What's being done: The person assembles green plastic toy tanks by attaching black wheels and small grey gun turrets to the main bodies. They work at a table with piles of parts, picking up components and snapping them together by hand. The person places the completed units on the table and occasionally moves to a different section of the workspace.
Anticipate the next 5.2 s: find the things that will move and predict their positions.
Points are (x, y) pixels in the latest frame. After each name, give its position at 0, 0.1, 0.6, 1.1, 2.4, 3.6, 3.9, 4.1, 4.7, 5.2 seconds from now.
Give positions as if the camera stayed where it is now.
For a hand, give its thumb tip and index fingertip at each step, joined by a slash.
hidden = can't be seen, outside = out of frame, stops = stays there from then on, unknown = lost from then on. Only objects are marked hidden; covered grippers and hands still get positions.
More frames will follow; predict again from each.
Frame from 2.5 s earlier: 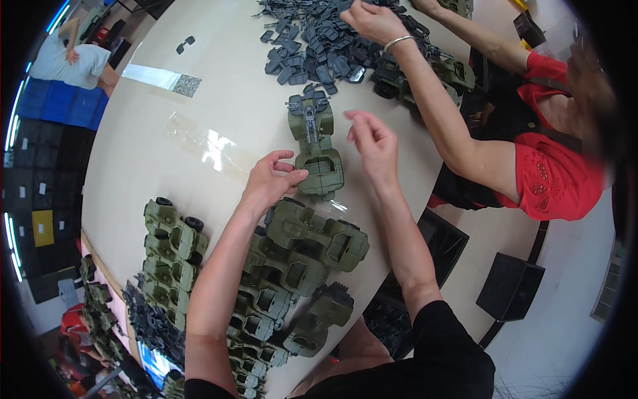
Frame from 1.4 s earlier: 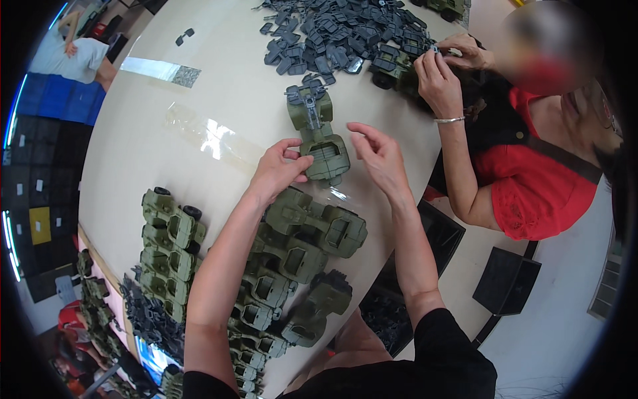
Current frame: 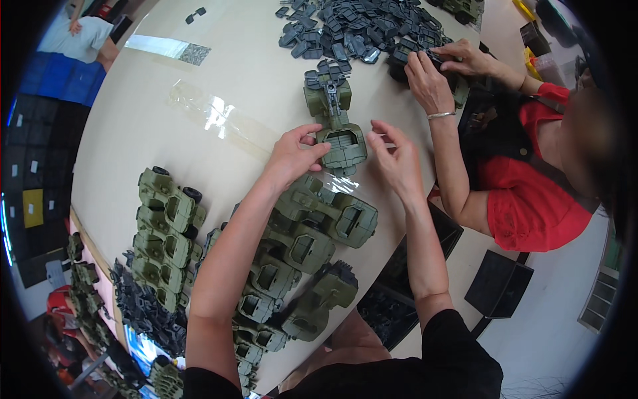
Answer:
green toy tank with grey gun turret: (334, 120) (334, 121) (336, 121) (341, 124) (346, 128) stops
left hand: (331, 147)/(321, 129) (330, 144)/(320, 127) (336, 152)/(323, 128) (343, 149)/(332, 128) (291, 218)/(288, 193) (336, 384)/(340, 377) (315, 388)/(317, 382) (312, 385)/(315, 380) (307, 386)/(311, 383) (296, 392)/(300, 390)
right hand: (369, 136)/(374, 124) (356, 137)/(371, 119) (327, 100)/(344, 117) (341, 115)/(354, 107) (391, 182)/(393, 178) (426, 221)/(423, 209) (336, 318)/(334, 313) (313, 316)/(314, 312) (316, 308)/(333, 302) (310, 310)/(336, 299)

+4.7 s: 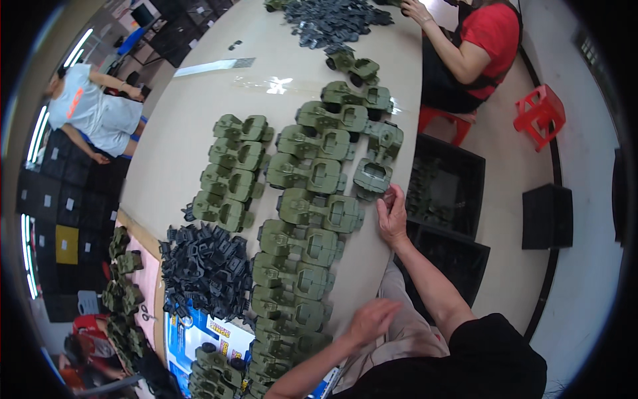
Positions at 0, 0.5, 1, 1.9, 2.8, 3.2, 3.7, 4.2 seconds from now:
left hand: (396, 311)/(399, 304) (385, 310)/(389, 304) (401, 281)/(405, 272) (397, 287)/(398, 281) (386, 214)/(384, 210) (394, 212)/(392, 208) (409, 231)/(407, 225) (409, 318)/(410, 310)
right hand: (377, 203)/(389, 184) (373, 205)/(392, 184) (367, 210)/(387, 188) (397, 186)/(408, 176) (363, 80)/(361, 57) (370, 75)/(375, 49) (410, 112)/(409, 108) (387, 174)/(384, 164)

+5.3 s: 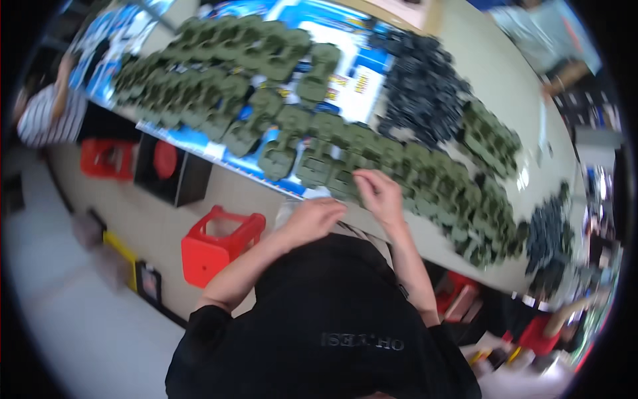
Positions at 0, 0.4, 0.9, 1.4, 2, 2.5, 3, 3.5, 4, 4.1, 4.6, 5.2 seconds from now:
green toy tank body with wheels: hidden hidden (156, 73) (155, 71) (109, 56) (236, 138) (266, 149) (282, 157) (274, 163) (272, 161) (248, 178) (247, 183)
dark grey plastic bumper part: hidden hidden hidden hidden hidden (351, 163) (406, 209) (393, 208) (309, 150) (287, 147) (288, 151) (282, 167)
left hand: (339, 216)/(342, 212) (314, 186)/(317, 178) (155, 69)/(147, 68) (164, 68)/(154, 61) (111, 51)/(103, 48) (235, 158)/(276, 117) (251, 162)/(292, 127) (260, 190)/(308, 137) (241, 182)/(279, 120) (237, 180)/(274, 116) (236, 177)/(261, 148) (231, 197)/(255, 149)
right hand: (359, 179)/(358, 174) (367, 147)/(367, 144) (343, 156)/(346, 155) (405, 152)/(410, 152) (427, 108)/(432, 115) (373, 160)/(365, 152) (434, 221)/(430, 204) (419, 224)/(409, 193) (301, 165)/(326, 131) (281, 165)/(306, 127) (301, 155)/(292, 139) (312, 144)/(285, 158)

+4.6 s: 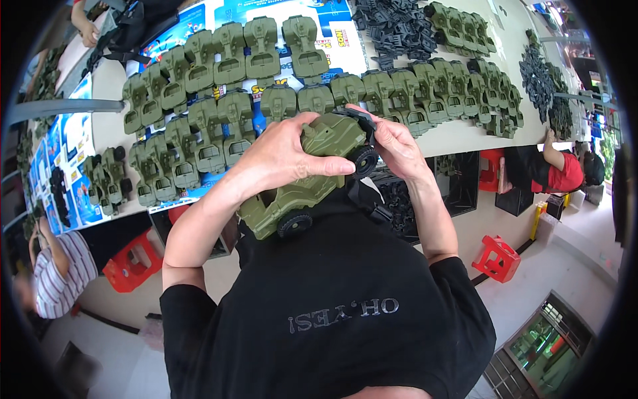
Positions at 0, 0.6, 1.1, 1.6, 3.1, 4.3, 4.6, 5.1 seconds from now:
green toy tank body with wheels: (307, 175) (310, 179) (313, 194) (302, 189) (319, 99) (337, 42) stops
dark grey plastic bumper part: (360, 123) (360, 141) (365, 176) (354, 176) (356, 54) hidden hidden hidden
left hand: (351, 173)/(329, 135) (350, 194)/(325, 140) (339, 222)/(338, 147) (326, 217)/(329, 142) (354, 85)/(326, 53) (264, 174)/(262, 171) (267, 168)/(262, 163) (117, 172)/(108, 176)
right hand: (383, 120)/(349, 111) (380, 105)/(353, 132) (358, 121)/(322, 151) (350, 119)/(313, 144) (521, 89)/(519, 87) (354, 35)/(356, 35) (367, 19)/(375, 22) (410, 38)/(407, 39)

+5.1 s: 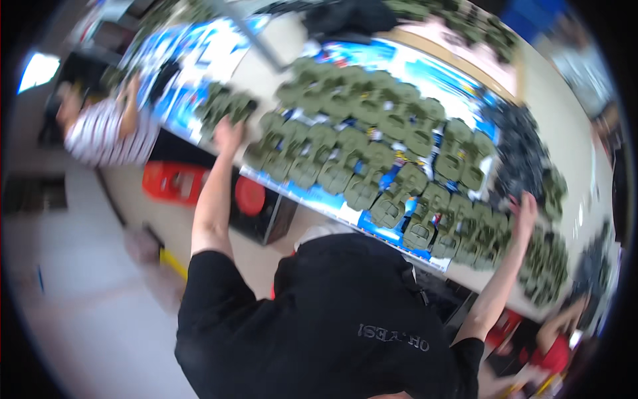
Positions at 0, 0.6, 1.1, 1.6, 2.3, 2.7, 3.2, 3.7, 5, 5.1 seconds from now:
green toy tank body with wheels: (235, 113) (229, 115) (259, 129) (459, 226) (427, 241) (426, 248) (429, 250) (406, 236) (300, 187) (300, 187)
dark grey plastic bumper part: (516, 200) (528, 270) (540, 270) (512, 234) (461, 241) (457, 245) (468, 223) (455, 218) (356, 159) (353, 159)
left hand: (240, 124)/(228, 119) (240, 120)/(224, 116) (233, 114)/(247, 108) (431, 232)/(441, 210) (409, 252)/(428, 206) (407, 263)/(427, 212) (429, 265)/(425, 217) (422, 253)/(421, 218) (312, 197)/(326, 175) (316, 200)/(328, 178)
right hand: (522, 189)/(520, 187) (528, 272)/(527, 265) (542, 272)/(542, 260) (516, 242)/(519, 232) (450, 260)/(470, 234) (452, 264)/(463, 232) (487, 220)/(464, 203) (469, 216)/(457, 196) (366, 136)/(347, 142) (362, 139)/(344, 144)

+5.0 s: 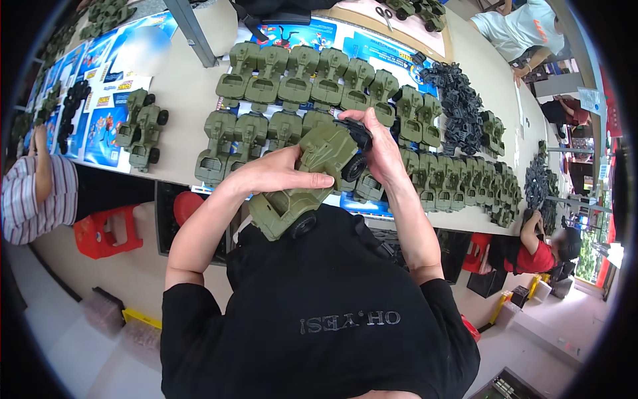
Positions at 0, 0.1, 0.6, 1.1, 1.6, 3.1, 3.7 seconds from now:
green toy tank body with wheels: (311, 178) (311, 177) (315, 180) (318, 198) (330, 232) (220, 138) (265, 129)
dark grey plastic bumper part: (359, 133) (358, 133) (360, 134) (372, 173) (374, 228) (223, 108) (258, 91)
left hand: (334, 184)/(318, 158) (337, 187)/(319, 160) (342, 183)/(325, 157) (334, 214)/(319, 174) (308, 239)/(322, 201) (247, 149)/(230, 125) (285, 134)/(270, 116)
right hand: (371, 107)/(341, 116) (370, 110)/(339, 119) (373, 115)/(340, 120) (369, 117)/(343, 150) (375, 190)/(345, 200) (236, 99)/(229, 85) (320, 145)/(329, 110)

